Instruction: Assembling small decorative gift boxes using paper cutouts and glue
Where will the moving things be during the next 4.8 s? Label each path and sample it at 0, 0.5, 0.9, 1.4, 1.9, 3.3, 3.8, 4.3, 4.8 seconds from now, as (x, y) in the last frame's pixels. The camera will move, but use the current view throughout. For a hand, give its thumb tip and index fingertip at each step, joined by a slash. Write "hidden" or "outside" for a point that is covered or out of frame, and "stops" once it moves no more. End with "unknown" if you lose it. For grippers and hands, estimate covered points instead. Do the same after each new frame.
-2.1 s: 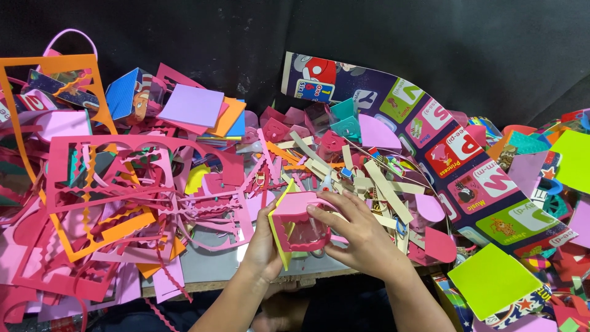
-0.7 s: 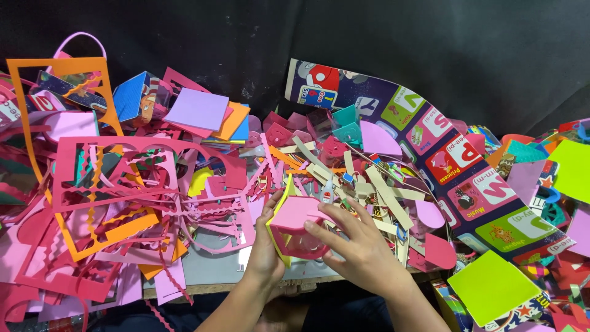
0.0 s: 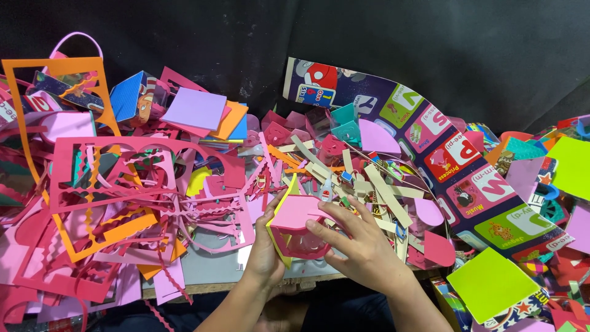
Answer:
pink gift box with yellow base: (295, 226) (293, 226) (292, 224) (283, 221) (287, 212) (297, 215) (292, 215) (282, 207) (297, 203)
left hand: (270, 207)/(285, 193) (263, 199)/(296, 199) (257, 198)/(297, 202) (227, 202)/(272, 189) (237, 207)/(263, 173) (259, 211)/(287, 195) (264, 202)/(286, 194) (227, 203)/(275, 193) (242, 202)/(278, 192)
right hand: (325, 243)/(310, 222) (323, 237)/(296, 199) (306, 233)/(290, 192) (299, 235)/(296, 188) (304, 208)/(305, 174) (303, 202)/(304, 182) (287, 201)/(293, 178) (291, 196)/(294, 177) (305, 220)/(314, 167)

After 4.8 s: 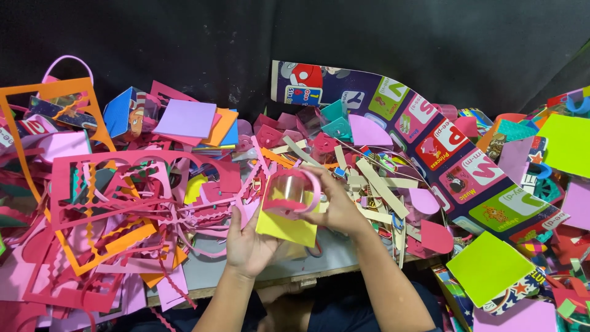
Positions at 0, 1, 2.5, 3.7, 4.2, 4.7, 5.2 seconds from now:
pink gift box with yellow base: (289, 204) (245, 210) (245, 198) (247, 198) (249, 198) (252, 201) (258, 204)
gray and red scissors: (315, 247) (314, 240) (305, 233) (309, 227) (305, 232) (305, 226) (314, 216)
left hand: (235, 206)/(271, 194) (208, 216)/(232, 209) (229, 220)/(205, 180) (231, 222)/(208, 182) (232, 220)/(210, 179) (236, 220)/(213, 181) (237, 220)/(224, 185)
right hand: (296, 220)/(301, 166) (318, 258)/(331, 231) (297, 246)/(298, 246) (303, 238)/(304, 247) (299, 247)/(301, 248) (299, 239)/(308, 250) (305, 222)/(306, 234)

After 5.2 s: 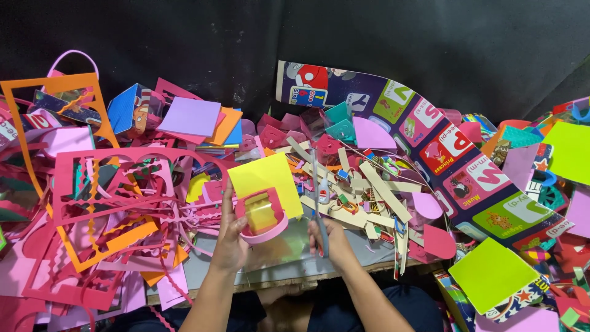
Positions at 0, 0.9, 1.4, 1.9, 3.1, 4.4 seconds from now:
pink gift box with yellow base: (263, 202) (274, 204) (279, 186) (257, 184) (243, 193) (245, 190)
gray and red scissors: (318, 216) (296, 240) stops
left hand: (243, 217)/(229, 182) (244, 189)/(255, 180) (263, 193)/(244, 181) (256, 199)/(226, 177) (225, 203)/(218, 186) (223, 198)/(216, 185)
right hand: (309, 222)/(309, 234) (318, 194)/(316, 181) (313, 196)/(312, 185) (313, 199)/(309, 188) (313, 157)/(310, 156) (368, 100)/(365, 95)

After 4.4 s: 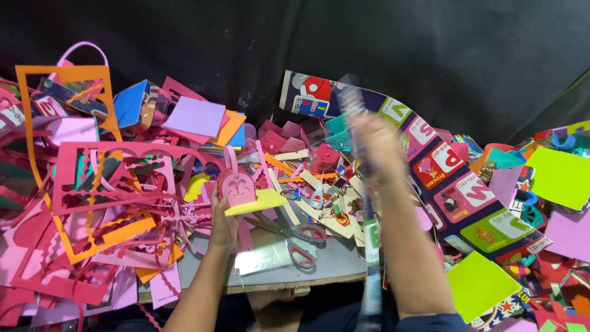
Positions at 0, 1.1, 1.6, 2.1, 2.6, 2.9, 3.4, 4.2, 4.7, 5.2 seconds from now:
small white glue bottle: (318, 196) (318, 190) (321, 187) (310, 210) (308, 209) (306, 210) (307, 209) (308, 210) (311, 211) (317, 212)
long narrow printed paper strip: (371, 217) (275, 253) stops
left hand: (224, 198)/(217, 185) (228, 207)/(212, 189) (241, 206)/(214, 193) (250, 209)/(215, 195) stops
right hand: (373, 113)/(370, 109) (309, 200)/(316, 196) (320, 194)/(324, 185) (314, 211)/(314, 208) (307, 209)/(307, 206) (304, 209)/(305, 206) (304, 208)/(306, 204) (303, 210)/(307, 204) (307, 211)/(310, 205) (312, 212)/(316, 208)

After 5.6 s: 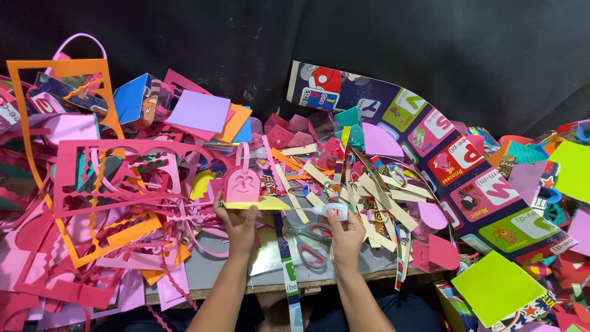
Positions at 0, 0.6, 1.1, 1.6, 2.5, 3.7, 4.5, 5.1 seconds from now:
pink gift box with yellow base: (246, 191) (240, 189) (243, 189) (243, 189) (244, 188) (236, 188) (246, 186) (275, 190)
small white glue bottle: (332, 211) (329, 210) (320, 208) (330, 215) (327, 214) (315, 199) stops
long narrow printed paper strip: (284, 251) (284, 251) (284, 251) (284, 251) (284, 251) (283, 252) (317, 248) (332, 269)
left hand: (254, 207)/(219, 194) (240, 202)/(221, 196) (243, 200)/(218, 192) (245, 200)/(220, 192) (246, 199)/(220, 190) (234, 196)/(212, 190) (243, 191)/(218, 181) (272, 194)/(245, 177)
right hand: (327, 211)/(330, 206) (323, 209)/(329, 204) (319, 207)/(321, 202) (323, 213)/(328, 210) (319, 214)/(323, 208) (272, 203)/(281, 200) (292, 209)/(291, 195) (301, 228)/(295, 217)

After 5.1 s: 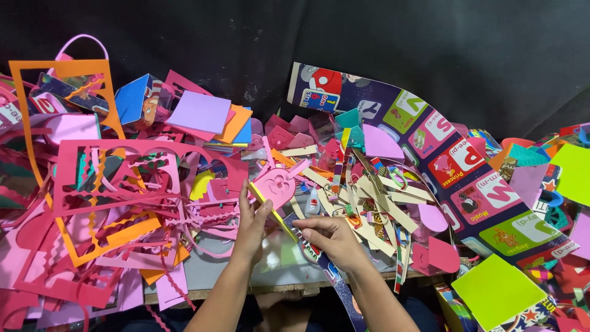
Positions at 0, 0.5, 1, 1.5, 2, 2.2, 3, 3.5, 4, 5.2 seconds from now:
pink gift box with yellow base: (274, 192) (273, 193) (274, 195) (277, 200) (286, 210) (286, 214) (287, 217) (284, 216) (285, 217) (273, 211)
long narrow printed paper strip: (331, 272) (331, 272) (338, 270) (343, 268) (353, 260) (356, 261) (351, 264) (338, 266) (334, 268) (335, 259)
left hand: (270, 196)/(244, 179) (269, 201)/(246, 181) (273, 194)/(246, 182) (283, 194)/(249, 190) (288, 206)/(258, 191) (289, 216)/(256, 198) (284, 211)/(258, 201) (281, 207)/(255, 199) (280, 209)/(255, 204) (273, 224)/(244, 209)
right hand: (300, 231)/(294, 219) (301, 234)/(293, 224) (301, 231)/(295, 220) (304, 227)/(298, 215) (316, 220)/(310, 209) (321, 214)/(314, 204) (325, 212)/(314, 204) (316, 223)/(314, 206) (309, 228)/(309, 197) (315, 210)/(303, 205)

